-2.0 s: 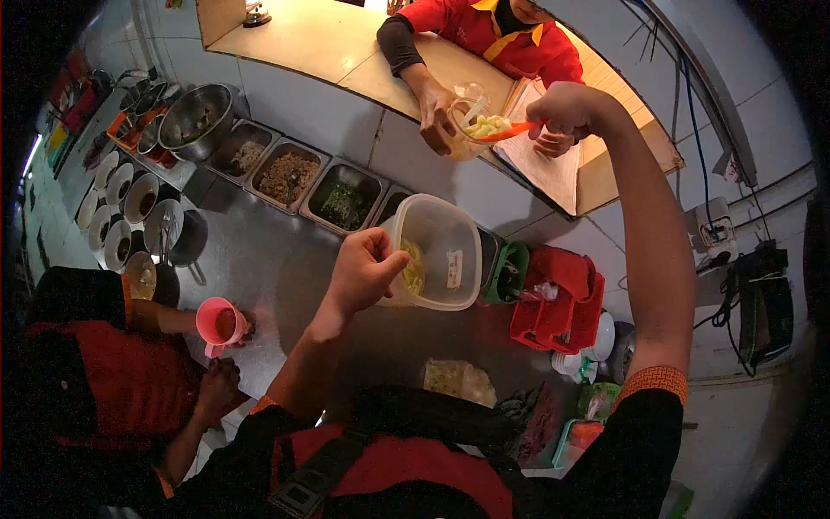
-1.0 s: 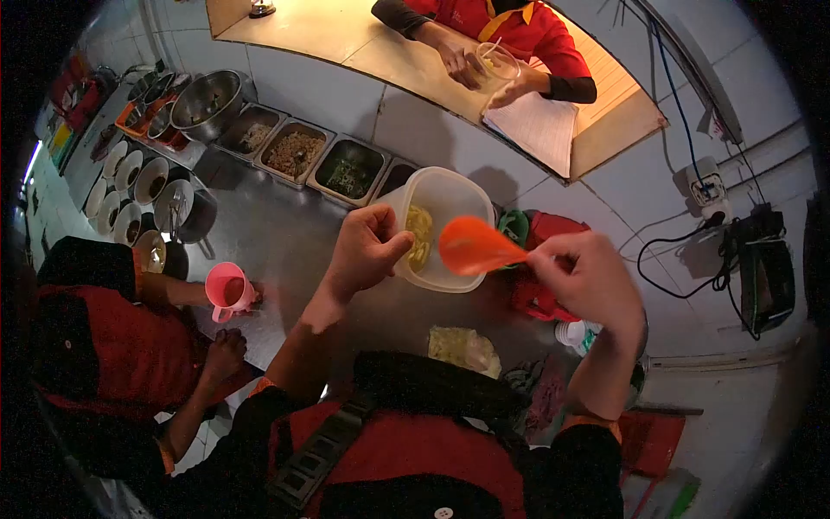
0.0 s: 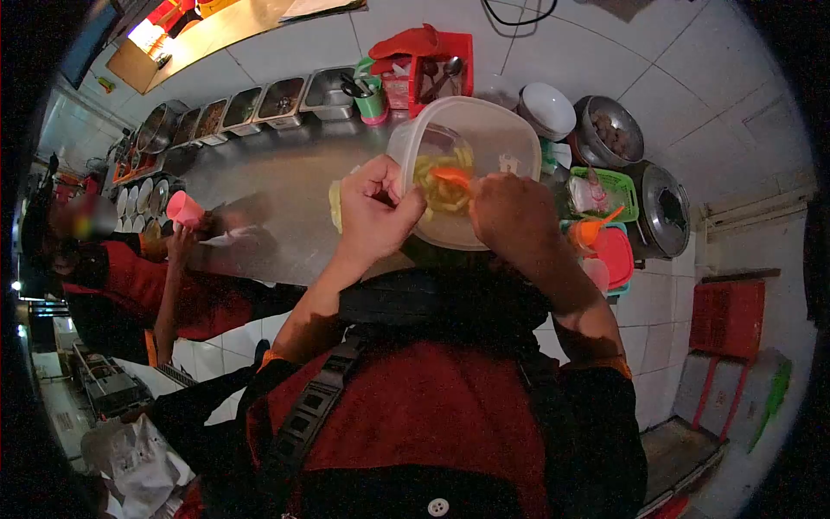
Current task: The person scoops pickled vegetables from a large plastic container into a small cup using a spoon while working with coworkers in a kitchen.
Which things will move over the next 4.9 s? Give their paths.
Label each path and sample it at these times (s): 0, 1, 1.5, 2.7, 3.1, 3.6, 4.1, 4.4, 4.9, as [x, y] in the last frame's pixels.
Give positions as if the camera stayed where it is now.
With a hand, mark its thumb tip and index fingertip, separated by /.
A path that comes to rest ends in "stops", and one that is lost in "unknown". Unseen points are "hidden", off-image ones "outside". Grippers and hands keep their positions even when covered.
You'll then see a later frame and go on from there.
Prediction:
large translucent plastic container: [464, 170] [597, 240] [501, 213] [256, 149] [262, 164] [348, 182] [444, 199] [454, 196] [447, 193]
orange plastic serving spoon: [464, 180] [576, 260] [484, 214] [277, 138] [290, 157] [361, 161] [426, 224] [445, 219] [438, 199]
left hand: [424, 187]/[405, 191] [560, 241]/[554, 244] [468, 233]/[455, 242] [238, 164]/[232, 177] [240, 180]/[232, 195] [320, 198]/[306, 210] [405, 216]/[390, 227] [407, 208]/[396, 222] [411, 212]/[394, 222]
right hand: [482, 197]/[489, 195] [591, 267]/[591, 264] [501, 223]/[506, 225] [287, 142]/[292, 139] [302, 165]/[308, 153] [385, 185]/[386, 166] [438, 225]/[448, 219] [460, 229]/[463, 225] [457, 220]/[463, 221]

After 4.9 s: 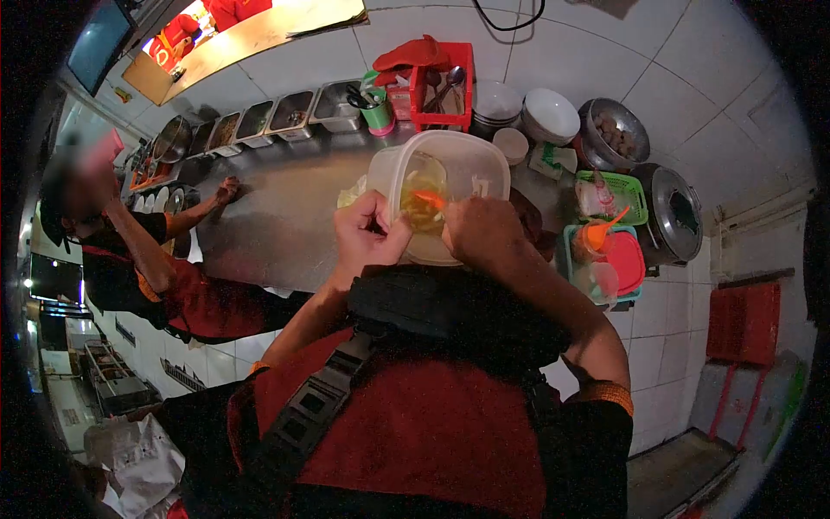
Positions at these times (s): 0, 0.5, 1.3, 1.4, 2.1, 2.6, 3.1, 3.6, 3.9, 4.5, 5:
large translucent plastic container: [440, 192] [412, 175] [375, 184] [370, 184] [345, 189] [324, 200] [316, 202] [290, 210] [268, 220] [272, 234] [283, 238]
orange plastic serving spoon: [436, 201] [401, 197] [379, 165] [376, 160] [351, 165] [349, 200] [338, 214] [298, 221] [265, 221] [269, 223] [278, 228]
left hand: [405, 211]/[388, 222] [381, 190]/[365, 203] [340, 200]/[329, 214] [337, 202]/[325, 216] [319, 218]/[304, 232] [316, 226]/[303, 239] [319, 224]/[305, 236] [299, 226]/[288, 229] [280, 229]/[267, 234] [268, 240]/[263, 248] [279, 247]/[274, 250]
right hand: [454, 221]/[461, 222] [412, 196]/[416, 205] [409, 183]/[398, 161] [404, 178]/[393, 156] [372, 181]/[382, 177] [375, 209]/[384, 206] [338, 222]/[343, 220] [299, 218]/[307, 217] [274, 214]/[275, 212] [276, 219]/[276, 213] [279, 221]/[282, 218]

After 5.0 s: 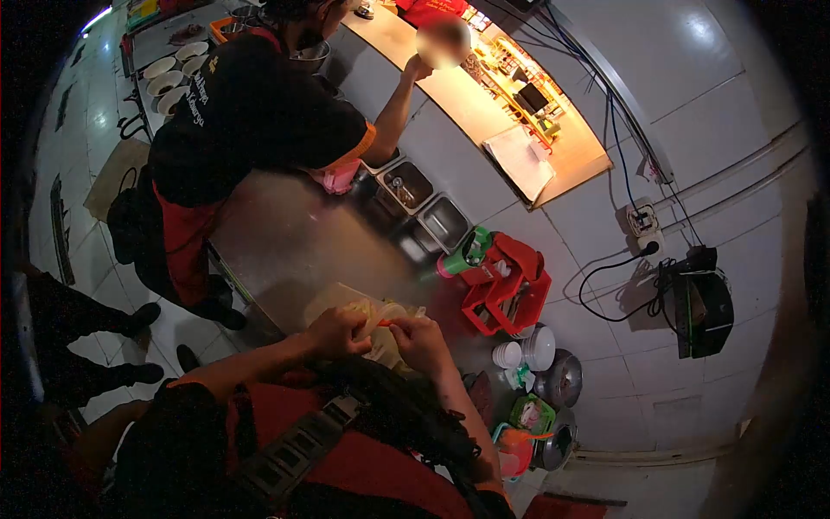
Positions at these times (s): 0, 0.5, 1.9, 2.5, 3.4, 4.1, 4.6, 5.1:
large translucent plastic container: [363, 322] [362, 300] [384, 247] stops
orange plastic serving spoon: [383, 323] [381, 297] [401, 264] [409, 266] [410, 270] stops
left hand: [368, 337]/[353, 329] [368, 318]/[356, 308] [362, 236]/[353, 249] [335, 234]/[327, 238] [328, 259]/[319, 245] [329, 260]/[319, 248] [329, 254]/[320, 245] [342, 232]/[333, 242]
right hand: [394, 323]/[390, 317] [393, 297]/[390, 293] [415, 278]/[411, 271] [429, 276]/[418, 272] [428, 284]/[421, 275] [426, 290]/[420, 287] [423, 280]/[420, 300] [426, 281]/[421, 298]

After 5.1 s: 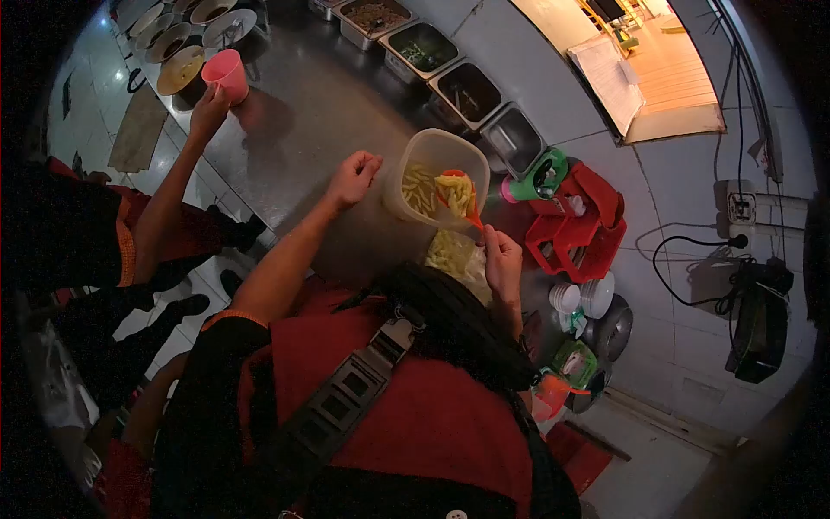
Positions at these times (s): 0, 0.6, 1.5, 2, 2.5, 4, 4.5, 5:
large translucent plastic container: [438, 180] [437, 211] [439, 234] [450, 251] [407, 236] [419, 284] [428, 279] [414, 261]
orange plastic serving spoon: [472, 215] [454, 233] [444, 227] [448, 249] hidden [434, 267] [445, 268] [414, 259]
left hand: [384, 159]/[374, 169] [405, 202]/[389, 203] [426, 248]/[400, 239] [438, 285]/[417, 279] [401, 286]/[390, 280] [404, 301]/[376, 297] [409, 297]/[390, 295] [393, 281]/[372, 280]
right hand: [489, 224]/[481, 242] [469, 246]/[468, 258] [457, 231]/[459, 240] [452, 256]/[460, 261] [407, 259]/[411, 257] [442, 299]/[449, 283] [448, 285]/[452, 272] [425, 280]/[426, 277]

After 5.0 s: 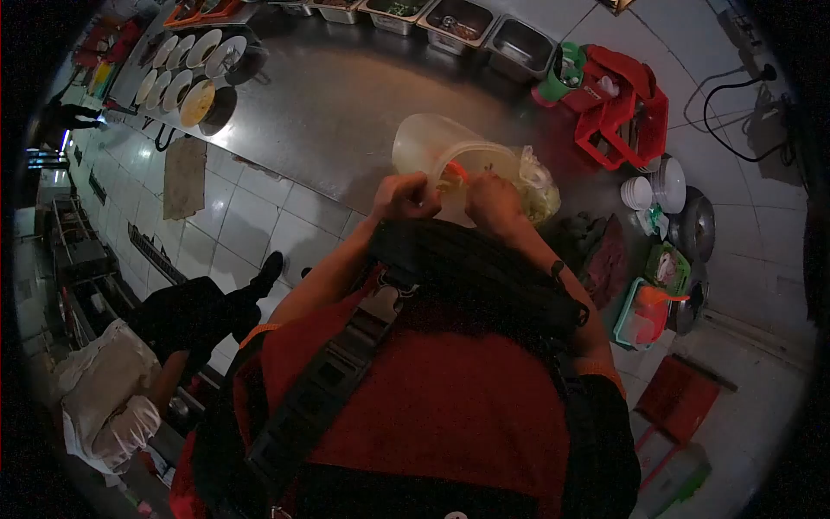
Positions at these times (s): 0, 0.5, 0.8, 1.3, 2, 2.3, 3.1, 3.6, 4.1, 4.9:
large translucent plastic container: [454, 166] [454, 148] [445, 135] [441, 120] [439, 110] [434, 109] [426, 117] [427, 120] [429, 121] [483, 171]
orange plastic serving spoon: [459, 173] [456, 177] [451, 173] [450, 156] [448, 130] [447, 118] [454, 105] [458, 100] [463, 99] [510, 158]
left hand: [437, 190]/[416, 194] [456, 173]/[435, 177] [456, 166]/[437, 166] [454, 152]/[435, 151] [453, 141]/[435, 141] [440, 124]/[420, 130] [426, 134]/[406, 138] [422, 137]/[403, 142] [425, 137]/[409, 142] [487, 180]/[463, 188]
right hand: [476, 190]/[477, 189] [459, 178]/[460, 179] [452, 167]/[450, 172] [440, 159]/[440, 166] [451, 124]/[452, 135] [459, 115]/[447, 121] [476, 98]/[461, 111] [483, 86]/[463, 103] [487, 85]/[470, 103] [530, 153]/[515, 165]

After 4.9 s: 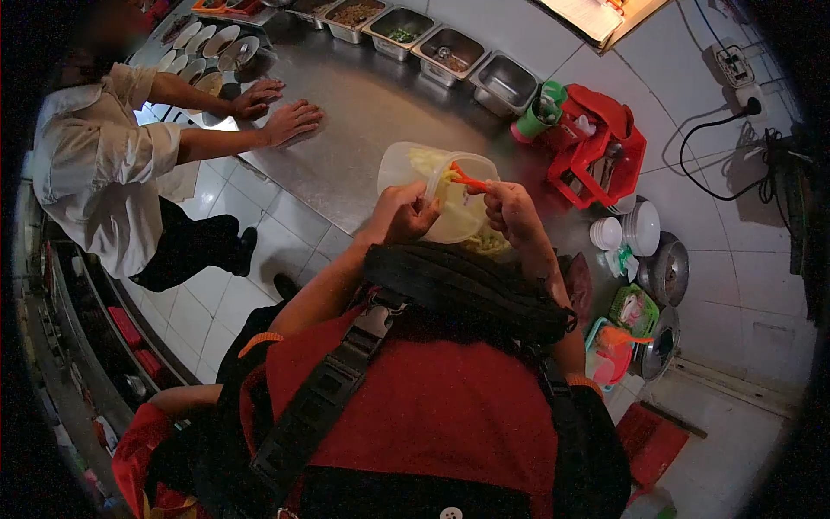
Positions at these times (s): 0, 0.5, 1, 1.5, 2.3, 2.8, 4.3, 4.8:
large translucent plastic container: [438, 189] [449, 209] [457, 212] [462, 211] [464, 208] [461, 210] [429, 186] [429, 186]
orange plastic serving spoon: [468, 182] [482, 205] [494, 221] [492, 221] [497, 220] [494, 226] [457, 208] [477, 224]
left hand: [441, 198]/[418, 204] [450, 215]/[426, 222] [445, 214]/[423, 223] [454, 215]/[432, 221] [450, 211]/[428, 217] [443, 209]/[422, 214] [393, 173]/[382, 184] [481, 236]/[488, 224]
right hand: [488, 178]/[472, 189] [501, 208]/[486, 215] [512, 228]/[494, 228] [511, 230]/[492, 229] [514, 230]/[497, 232] [511, 233]/[497, 239] [467, 216]/[467, 234] [467, 226]/[468, 238]

